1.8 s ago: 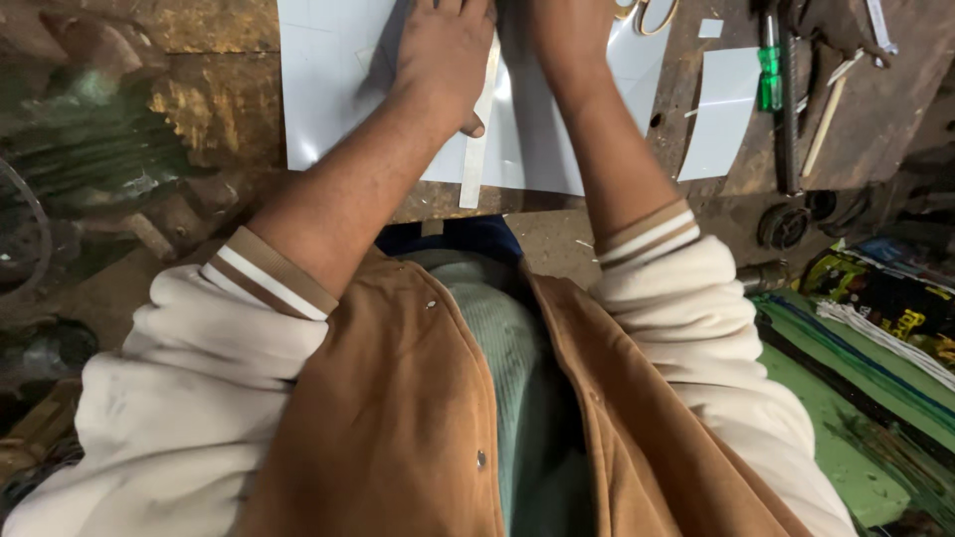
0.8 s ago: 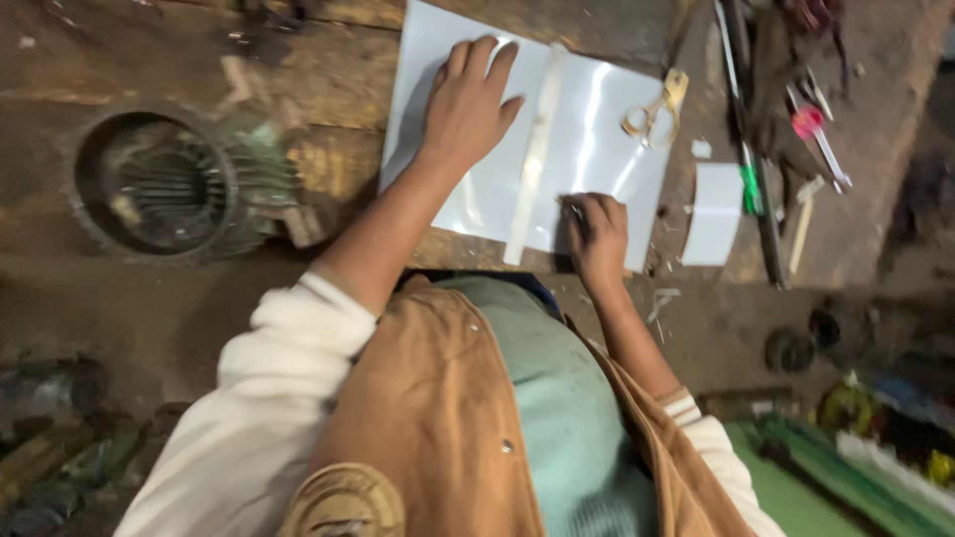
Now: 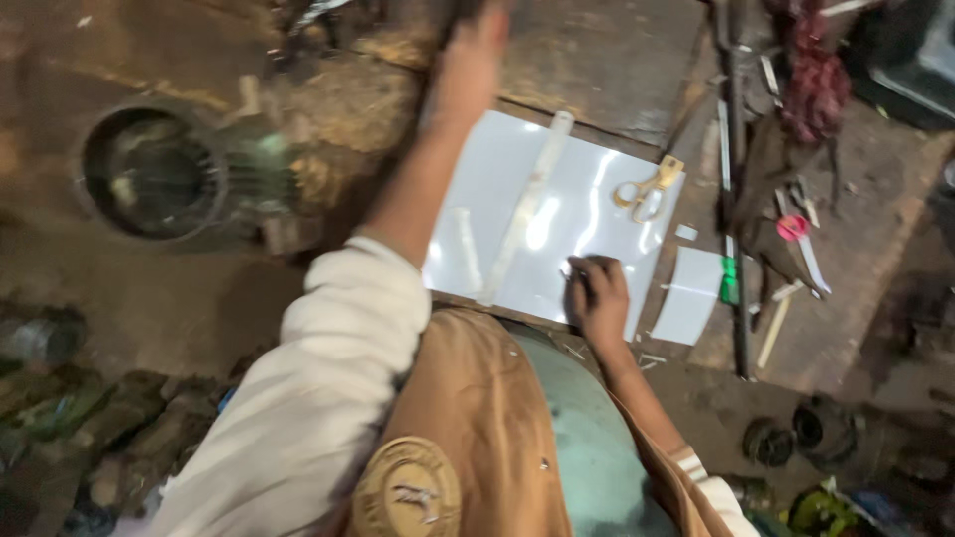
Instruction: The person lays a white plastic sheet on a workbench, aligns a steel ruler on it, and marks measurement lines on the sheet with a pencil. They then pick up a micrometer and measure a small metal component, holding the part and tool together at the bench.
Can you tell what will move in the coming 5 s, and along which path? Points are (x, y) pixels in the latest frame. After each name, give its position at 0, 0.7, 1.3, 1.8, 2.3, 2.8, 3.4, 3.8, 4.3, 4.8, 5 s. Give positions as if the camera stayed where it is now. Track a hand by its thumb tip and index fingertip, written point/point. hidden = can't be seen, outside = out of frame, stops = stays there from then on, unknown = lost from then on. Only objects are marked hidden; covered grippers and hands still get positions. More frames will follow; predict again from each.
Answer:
metal micrometer: hidden (517, 38) (586, 178) (546, 252) (480, 292) (452, 320) (456, 309) (487, 307) (538, 352) (569, 357) (585, 362)
bent wire with black sleeve: hidden hidden hidden hidden outside (34, 38) outside (230, 193) (476, 291) (521, 287) (582, 283)
left hand: (496, 33)/outside (513, 62)/(511, 37) (562, 202)/(570, 180) (268, 267)/(250, 253) outside (47, 58)/(20, 52) outside (210, 198)/(164, 181) (458, 299)/(433, 281) (519, 323)/(542, 311) (543, 334)/(554, 321)
right hand: (578, 276)/(574, 259) (577, 276)/(577, 260) (609, 231)/(573, 223) (564, 222)/(544, 226) (491, 269)/(483, 266) (458, 303)/(454, 297) (464, 294)/(461, 287) (470, 302)/(469, 303) (500, 363)/(494, 357) (534, 369)/(532, 364) (553, 372)/(550, 366)

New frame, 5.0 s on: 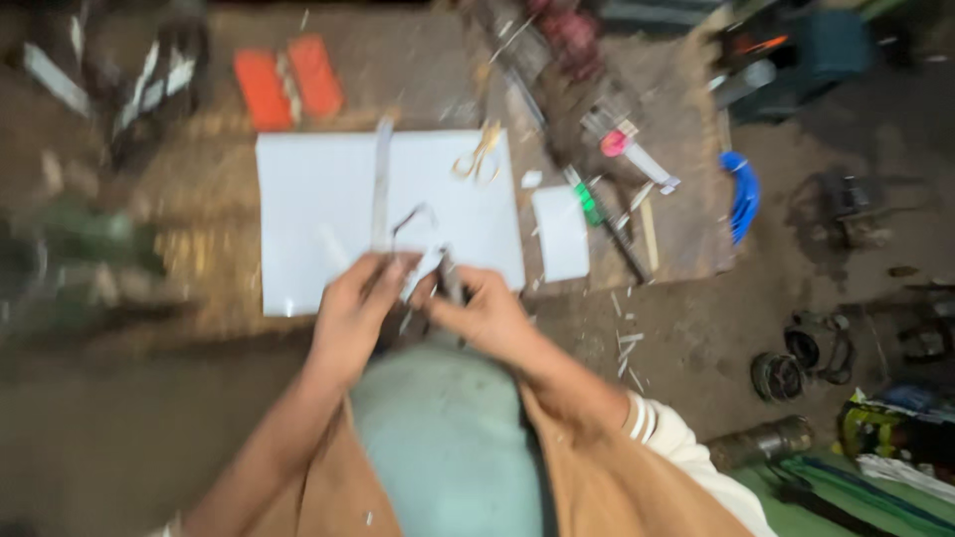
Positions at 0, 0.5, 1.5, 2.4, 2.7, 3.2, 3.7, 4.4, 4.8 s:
bent wire with black sleeve: (413, 215) (379, 244) (357, 245) (368, 254) (366, 255) (363, 254) (368, 256) (364, 251) (370, 246)
left hand: (397, 270)/(414, 264) (413, 271)/(415, 277) (402, 273)/(400, 273) (406, 271)/(403, 277) (407, 274)/(404, 278) (407, 274)/(402, 277) (412, 278)/(407, 278) (412, 282)/(409, 277) (435, 306)/(419, 282)
right hand: (424, 304)/(420, 301) (431, 304)/(432, 302) (479, 247)/(460, 223) (509, 240)/(483, 216) (503, 245)/(489, 211) (495, 245)/(490, 205) (516, 240)/(490, 208) (494, 252)/(491, 213) (513, 242)/(490, 212)

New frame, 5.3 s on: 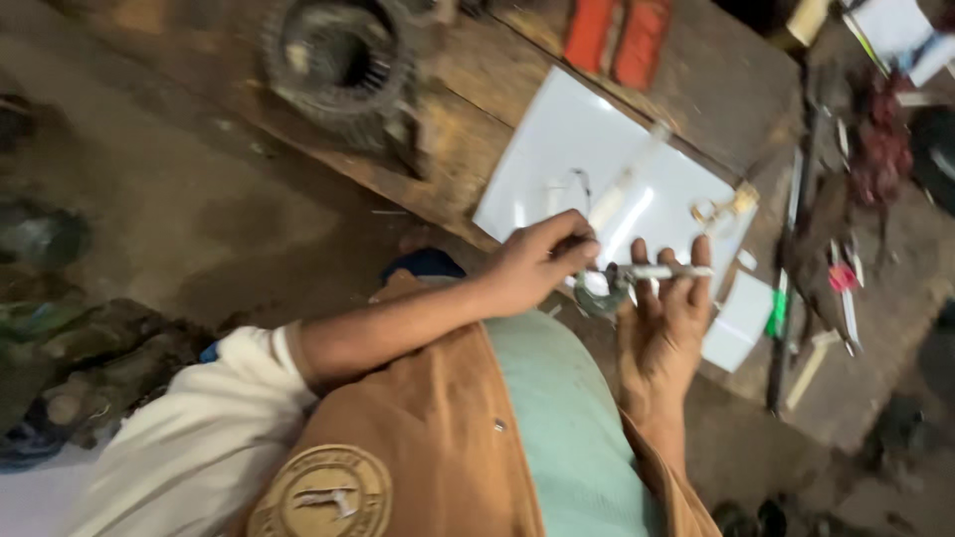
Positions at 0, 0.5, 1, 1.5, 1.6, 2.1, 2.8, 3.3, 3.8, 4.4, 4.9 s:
metal micrometer: (621, 277) (589, 259) (555, 281) (604, 321) (562, 322) (457, 265) (484, 278) (488, 261) (521, 254) (519, 239) (515, 238)
bent wire with black sleeve: (580, 178) (396, 83) (241, 4) hidden hidden hidden hidden hidden hidden hidden hidden
thin wire with dark sleeve: hidden hidden hidden outside outside (394, 141) (425, 185) (422, 177) (425, 168) (434, 172) (438, 168)
left hand: (594, 245)/(585, 246) outside outside outside outside (429, 157)/(429, 139) (460, 213)/(461, 214) (462, 209)/(466, 214) (468, 207)/(479, 213) stops
right hand: (682, 281)/(697, 245) (644, 260)/(654, 233) (607, 285)/(619, 265) (641, 298)/(632, 272) (593, 283)/(590, 263) (424, 240)/(422, 245) (449, 256)/(453, 268) (461, 237)/(462, 250) (557, 245)/(552, 220) (586, 262)/(605, 225) (590, 273)/(605, 231)

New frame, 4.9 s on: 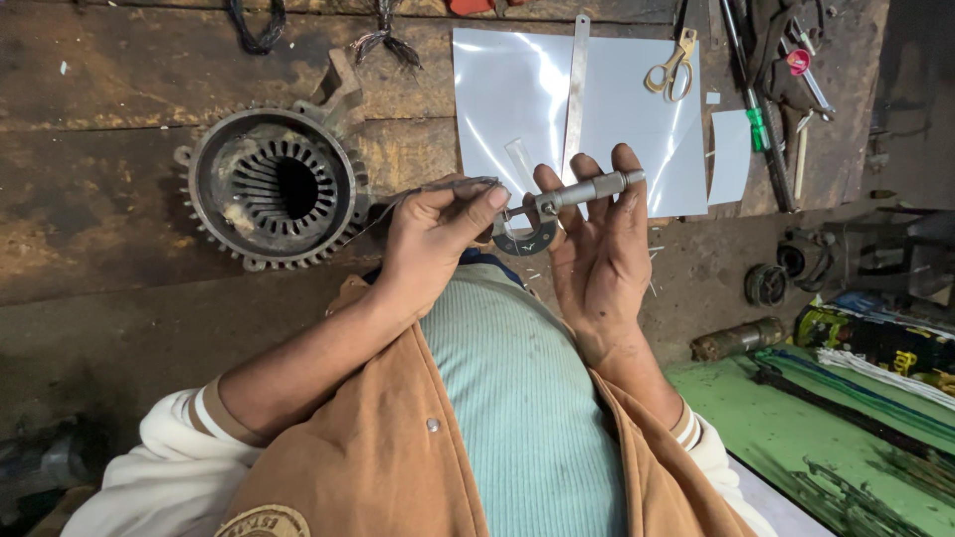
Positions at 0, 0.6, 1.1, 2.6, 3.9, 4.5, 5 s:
metal micrometer: (546, 204) (546, 207) (541, 207) (545, 197) (548, 87) outside outside
thin wire with dark sleeve: (439, 186) (438, 188) (441, 190) (463, 202) (450, 234) (304, 345) (123, 210)
left hand: (495, 201)/(502, 199) (497, 201)/(500, 204) (503, 219)/(497, 215) (516, 227)/(522, 221) (484, 246)/(490, 239) (332, 342)/(336, 337) (146, 232)/(149, 225)
right hand: (638, 200)/(622, 150) (640, 197)/(628, 144) (636, 196)/(607, 146) (632, 189)/(621, 138) (556, 76)/(543, 60) outside (584, 82)/(599, 41)

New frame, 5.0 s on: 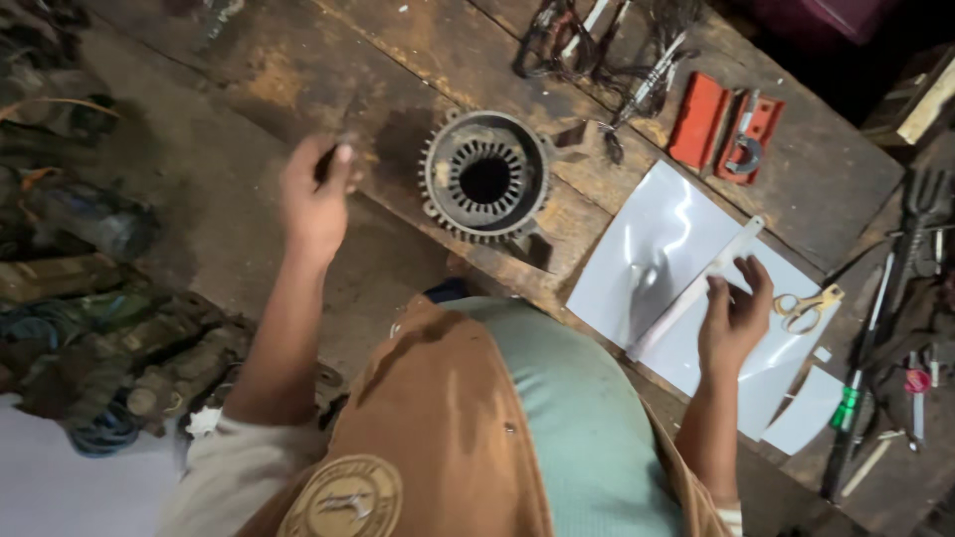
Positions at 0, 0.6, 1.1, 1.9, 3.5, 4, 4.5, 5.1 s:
small white plastic piece: (822, 354) (822, 354) (822, 354) hidden hidden hidden outside outside
left hand: (345, 149)/(349, 145) (298, 2)/outside (249, 77)/(246, 73) (448, 334)/(449, 330) (520, 313)/(538, 293) (553, 336)/(577, 317) (566, 350)/(591, 334) (599, 359)/(618, 349)
right hand: (719, 278)/(753, 258) (632, 364)/(665, 351) (765, 385)/(771, 386) (797, 337)/(821, 337) unknown

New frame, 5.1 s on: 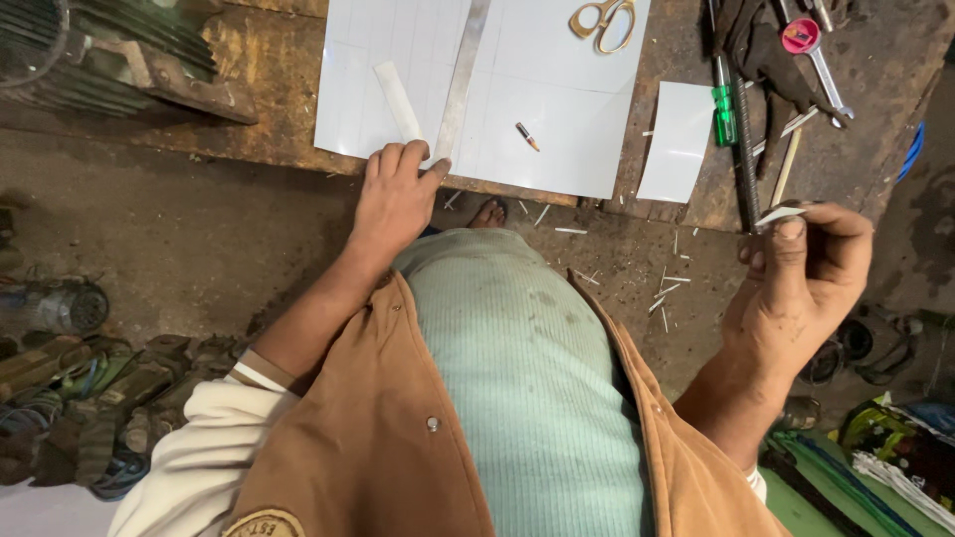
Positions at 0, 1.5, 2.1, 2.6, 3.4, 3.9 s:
finned motor stator housing: (90, 52) (68, 12) outside outside outside outside
left hand: (432, 181)/(447, 162) (14, 22)/outside unknown
right hand: (788, 221)/(802, 227) (386, 133)/(391, 100) (224, 88)/(222, 38) outside (202, 43)/outside (239, 3)/outside

